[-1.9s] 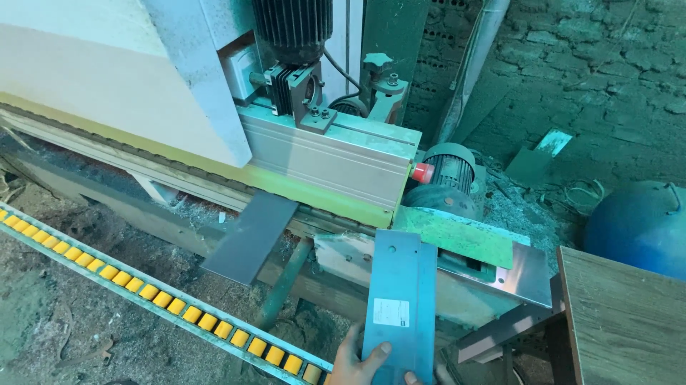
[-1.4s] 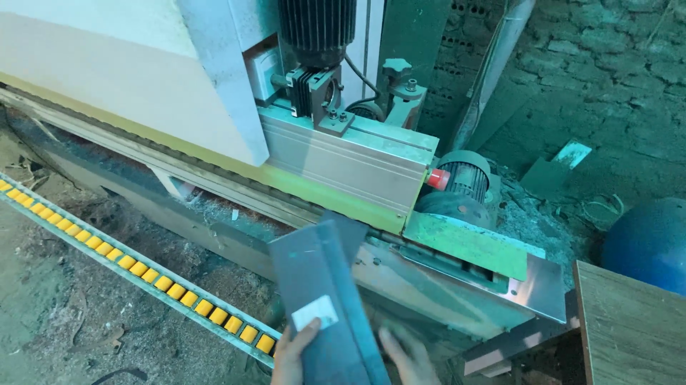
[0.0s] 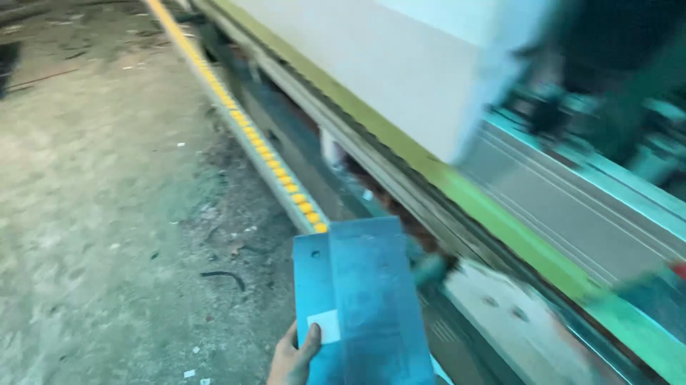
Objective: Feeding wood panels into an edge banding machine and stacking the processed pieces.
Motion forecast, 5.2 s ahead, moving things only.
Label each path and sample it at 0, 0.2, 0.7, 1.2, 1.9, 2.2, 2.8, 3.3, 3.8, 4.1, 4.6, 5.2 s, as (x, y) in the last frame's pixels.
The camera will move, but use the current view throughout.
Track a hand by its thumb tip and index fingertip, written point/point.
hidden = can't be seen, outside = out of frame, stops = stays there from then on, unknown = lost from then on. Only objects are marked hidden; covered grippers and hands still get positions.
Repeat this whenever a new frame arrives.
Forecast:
bunch of narrow dark panels: (362, 310) (295, 284) (115, 227) (53, 186) outside outside outside outside outside outside outside outside
left hand: (315, 314)/(314, 317) (268, 304)/(264, 300) (103, 240)/(116, 248) outside outside outside outside outside outside outside outside outside

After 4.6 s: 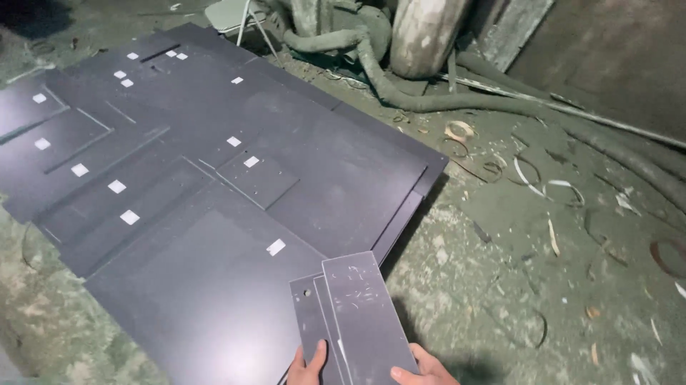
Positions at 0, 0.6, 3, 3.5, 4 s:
bunch of narrow dark panels: (352, 326) (362, 226) hidden hidden hidden
left hand: (322, 334)/(296, 355) (338, 222)/(336, 228) unknown
right hand: (393, 362)/(388, 349) (386, 221)/(390, 224) unknown

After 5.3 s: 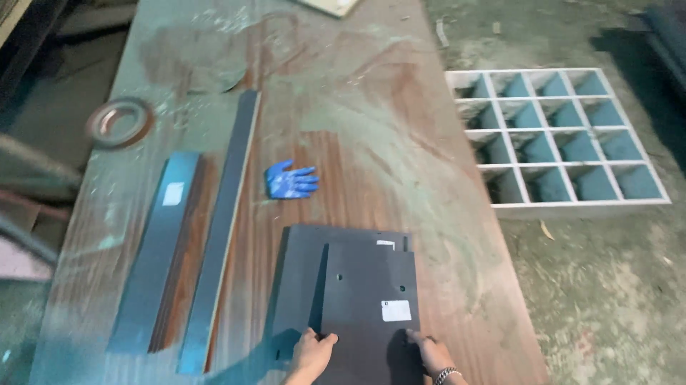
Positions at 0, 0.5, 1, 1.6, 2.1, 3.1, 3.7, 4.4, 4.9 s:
notched dark panel with four holes: (370, 315) outside outside hidden hidden hidden hidden hidden hidden
left hand: (332, 334)/(324, 344) outside outside unknown
right hand: (408, 330)/(406, 339) outside outside unknown

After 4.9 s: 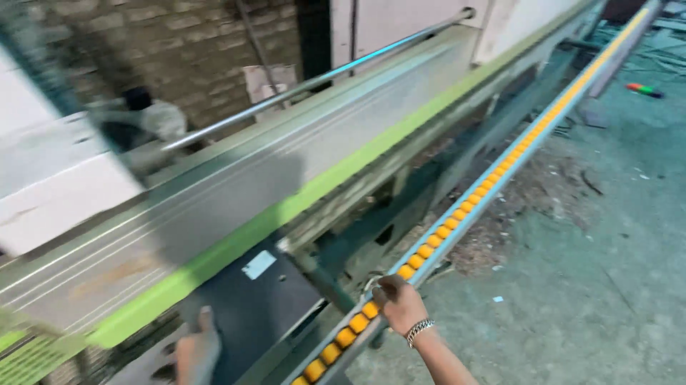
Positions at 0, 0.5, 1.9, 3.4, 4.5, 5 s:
right hand: (374, 290)/(377, 285) (536, 256)/(529, 260) outside outside outside unknown

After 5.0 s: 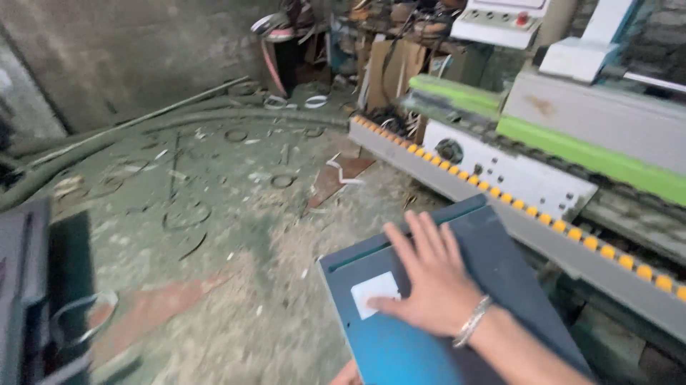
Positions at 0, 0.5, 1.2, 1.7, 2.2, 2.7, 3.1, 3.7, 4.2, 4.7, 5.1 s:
square dark panel with groove: (450, 315) (396, 127) (410, 89) (425, 111) (430, 106) (440, 108) (440, 105) (442, 107) (445, 109) stops
right hand: (368, 304)/(386, 224) (417, 144)/(428, 132) (435, 129)/(435, 144) (457, 147)/(454, 169) (464, 144)/(453, 164) (474, 148)/(464, 163) (474, 146)/(465, 162) (477, 148)/(469, 164) (481, 152)/(474, 169) (483, 156)/(478, 174) (483, 153)/(481, 172)

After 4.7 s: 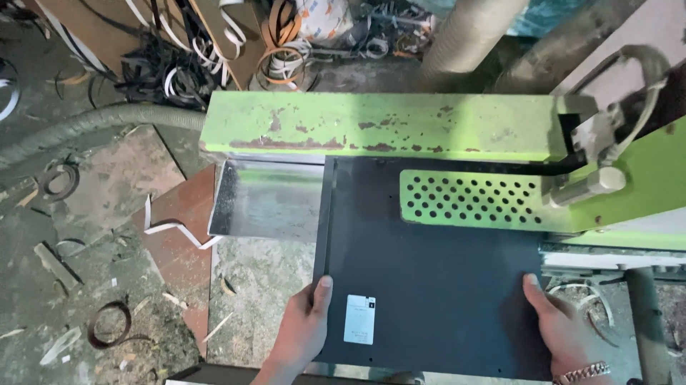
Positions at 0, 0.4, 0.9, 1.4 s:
right hand: (526, 275)/(521, 299) (528, 275)/(527, 295) (536, 271)/(545, 300) (544, 271)/(551, 302)

